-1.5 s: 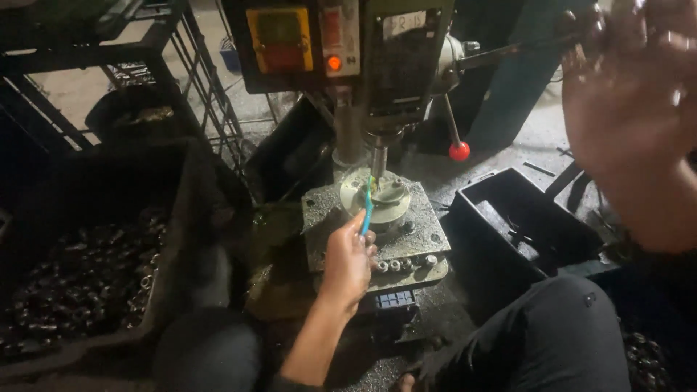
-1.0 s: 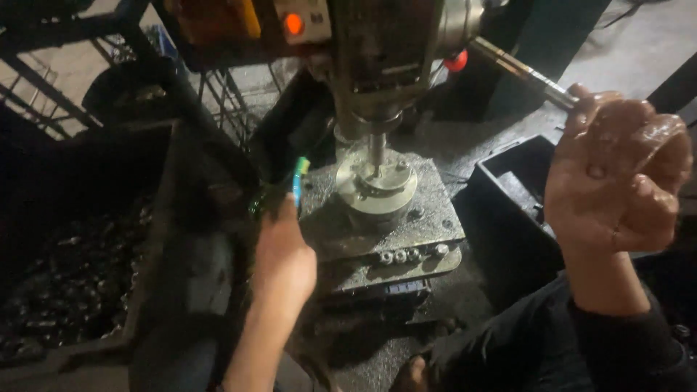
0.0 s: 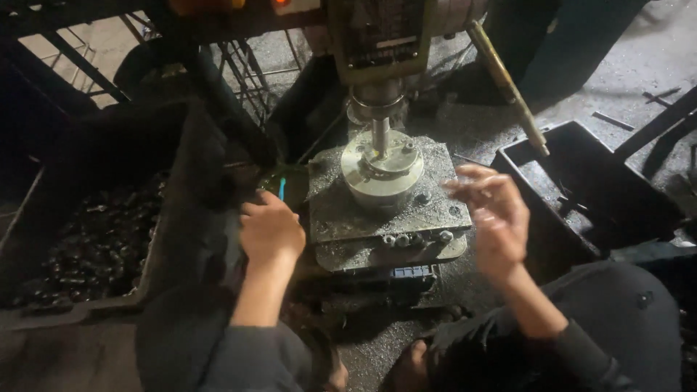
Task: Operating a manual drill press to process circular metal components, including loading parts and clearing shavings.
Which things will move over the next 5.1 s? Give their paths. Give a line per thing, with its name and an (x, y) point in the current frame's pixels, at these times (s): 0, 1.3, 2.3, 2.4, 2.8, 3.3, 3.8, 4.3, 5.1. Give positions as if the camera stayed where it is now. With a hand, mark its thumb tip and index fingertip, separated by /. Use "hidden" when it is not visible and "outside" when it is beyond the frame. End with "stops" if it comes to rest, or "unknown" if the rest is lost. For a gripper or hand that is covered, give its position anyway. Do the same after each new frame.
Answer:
blue toothbrush: (281, 191) hidden (278, 207) stops
slotted metal swing clamp plate: (393, 159) (393, 159) (393, 159) (393, 159) (393, 159) (393, 159) (393, 159) (393, 159) (377, 163)
left hand: (294, 218)/(258, 195) (317, 200)/(308, 187) (246, 182)/(245, 172) (202, 179)/(201, 176) (152, 212)/(150, 212) (153, 224)/(154, 227) (155, 232)/(147, 245) (184, 192)/(173, 151) (300, 204)/(312, 188)
right hand: (481, 217)/(474, 190) (412, 229)/(408, 233) (409, 230)/(401, 230) (406, 229)/(402, 231) (410, 234)/(399, 234) (409, 235)/(398, 233) (405, 226)/(402, 216) (408, 163)/(405, 130) (392, 202)/(373, 167)

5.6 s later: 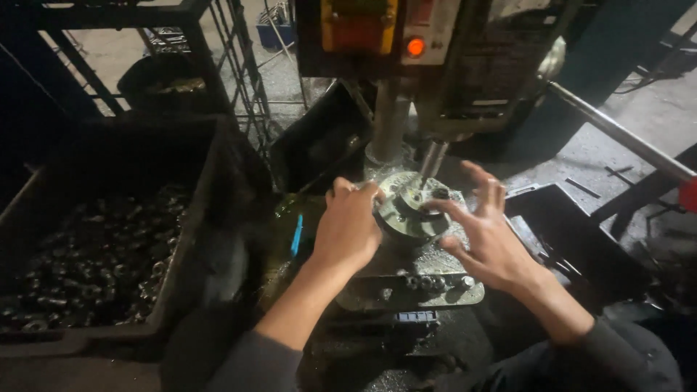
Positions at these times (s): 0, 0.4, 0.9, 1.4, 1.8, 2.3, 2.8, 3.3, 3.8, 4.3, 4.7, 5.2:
slotted metal swing clamp plate: (428, 200) (427, 198) (439, 207) (440, 210) (440, 210) (440, 210) (440, 210) (428, 199) (444, 208) (440, 204) (430, 206) (442, 209)
small metal bushing: (417, 198) (417, 198) (415, 202) (413, 196) (411, 192) (443, 241) hidden hidden hidden hidden hidden hidden
small metal bushing: hidden hidden hidden hidden hidden hidden hidden hidden (348, 180) (356, 190) (360, 201) (381, 186)
left hand: (365, 222)/(381, 206) (380, 209)/(394, 195) (399, 219)/(408, 209) (419, 204)/(413, 189) (411, 199)/(406, 200) (445, 248)/(435, 243) outside (313, 160)/(311, 145) (356, 188)/(355, 172) (361, 201)/(362, 188) (359, 207)/(362, 191) (385, 201)/(395, 182)
right hand: (436, 240)/(430, 203) (465, 232)/(470, 211) (456, 273)/(454, 249) (442, 259)/(449, 242) (458, 260)/(460, 244) (502, 357)/(481, 339) outside (412, 247)/(406, 201) (447, 220)/(448, 199) (415, 237)/(418, 203) (397, 236)/(419, 217) (450, 211)/(461, 200)

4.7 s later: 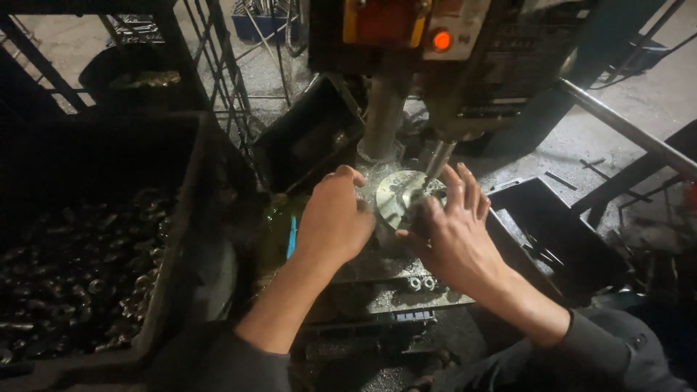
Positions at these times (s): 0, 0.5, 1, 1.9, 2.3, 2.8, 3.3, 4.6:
blue toothbrush: (292, 236) (292, 236) (292, 236) (292, 236) (292, 236) (296, 231) (300, 224) (311, 220)
small metal bushing: (363, 203) (383, 186) (419, 194) (413, 210) (415, 197) stops
left hand: (361, 209)/(362, 192) (386, 202)/(396, 181) (420, 203)/(409, 172) (402, 202)/(404, 176) (378, 184)/(397, 157) (306, 238)/(274, 217) (298, 255)/(284, 237) (296, 253)/(282, 231)
right hand: (398, 237)/(418, 217) (451, 210)/(461, 197) (457, 253)/(462, 243) (469, 258)/(465, 244) (463, 271)/(488, 228) (479, 250)/(479, 241) (479, 252)/(485, 241) (488, 244)/(486, 243)

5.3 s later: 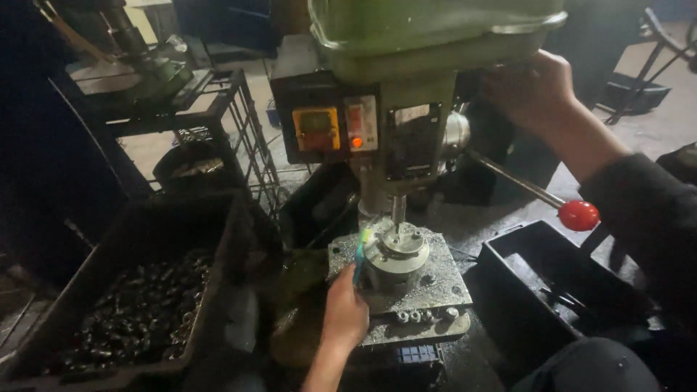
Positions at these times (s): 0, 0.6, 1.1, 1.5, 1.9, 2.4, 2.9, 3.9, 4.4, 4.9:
blue toothbrush: (359, 259) (385, 259) (344, 247) (304, 265) (303, 265) (306, 276) stops
drill press feed handle with red knob: (517, 180) (491, 132) (503, 183) (497, 193) (476, 197) stops
left hand: (355, 289)/(367, 278) (378, 284)/(382, 257) (330, 299)/(331, 255) (305, 300)/(292, 272) (303, 291)/(294, 273) (315, 287)/(289, 267) (290, 264)/(281, 256) (306, 281)/(299, 269) (308, 282)/(298, 273) (308, 286)/(299, 278)
right hand: (527, 57)/(516, 60) (595, 125)/(572, 106) (550, 245)/(548, 220) (528, 253)/(536, 222) (458, 295)/(458, 255) (436, 311)/(427, 305) (428, 309)/(427, 311) (424, 308)/(415, 311) stops

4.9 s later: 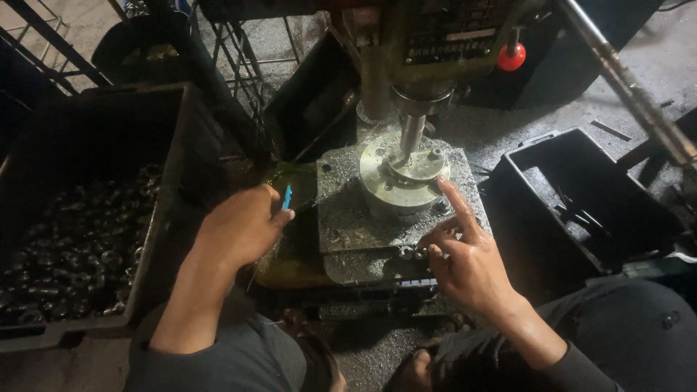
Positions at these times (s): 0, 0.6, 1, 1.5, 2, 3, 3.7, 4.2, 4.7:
small metal bushing: hidden hidden (404, 161) (404, 161) (404, 161) (397, 176) (378, 170) outside hidden
left hand: (286, 217)/(275, 204) (288, 224)/(275, 212) (280, 210)/(263, 201) (282, 209)/(272, 204) (316, 192)/(334, 171) (375, 190)/(397, 182) (390, 172)/(381, 165) outside (367, 210)/(377, 181)
right hand: (437, 248)/(423, 250) (436, 248)/(423, 249) (434, 244)/(425, 236) (426, 181)/(437, 137) (449, 176)/(470, 135) (429, 240)/(444, 210) (457, 245)/(453, 221) (512, 360)/(513, 350) (448, 274)/(436, 217)

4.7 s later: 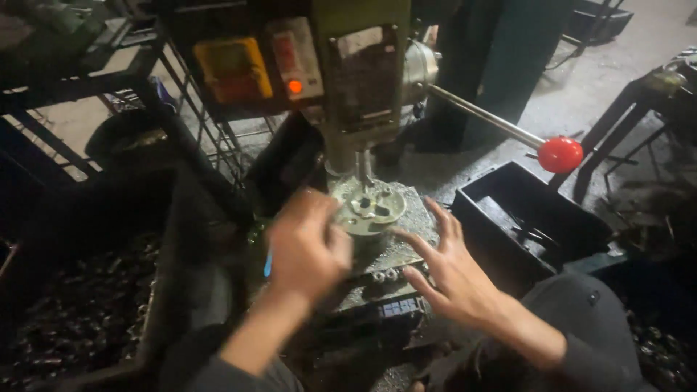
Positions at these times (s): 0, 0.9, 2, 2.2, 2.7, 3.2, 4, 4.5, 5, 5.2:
slotted metal swing clamp plate: (387, 205) (387, 205) (387, 205) (387, 205) (387, 205) (387, 205) (387, 205) (391, 201) (376, 193) (375, 197)
small metal bushing: hidden hidden hidden hidden (351, 188) (362, 194) (367, 207) (366, 196) stops
left hand: (334, 227)/(339, 205) (146, 222)/(130, 201) (131, 287)/(120, 293) (161, 224)/(157, 219) (351, 202)/(352, 189) (357, 200)/(360, 181) (359, 209)/(353, 187) (331, 194)/(352, 167) (263, 216)/(270, 198) (259, 242)/(240, 233)
right hand: (403, 270)/(390, 231) (401, 205)/(408, 208) (429, 231)/(425, 222) (430, 231)/(425, 222) (432, 236)/(429, 231) (427, 236)/(424, 230) (425, 240)/(423, 235) (419, 248)/(406, 233) (406, 263)/(391, 257) (410, 257)/(403, 249)

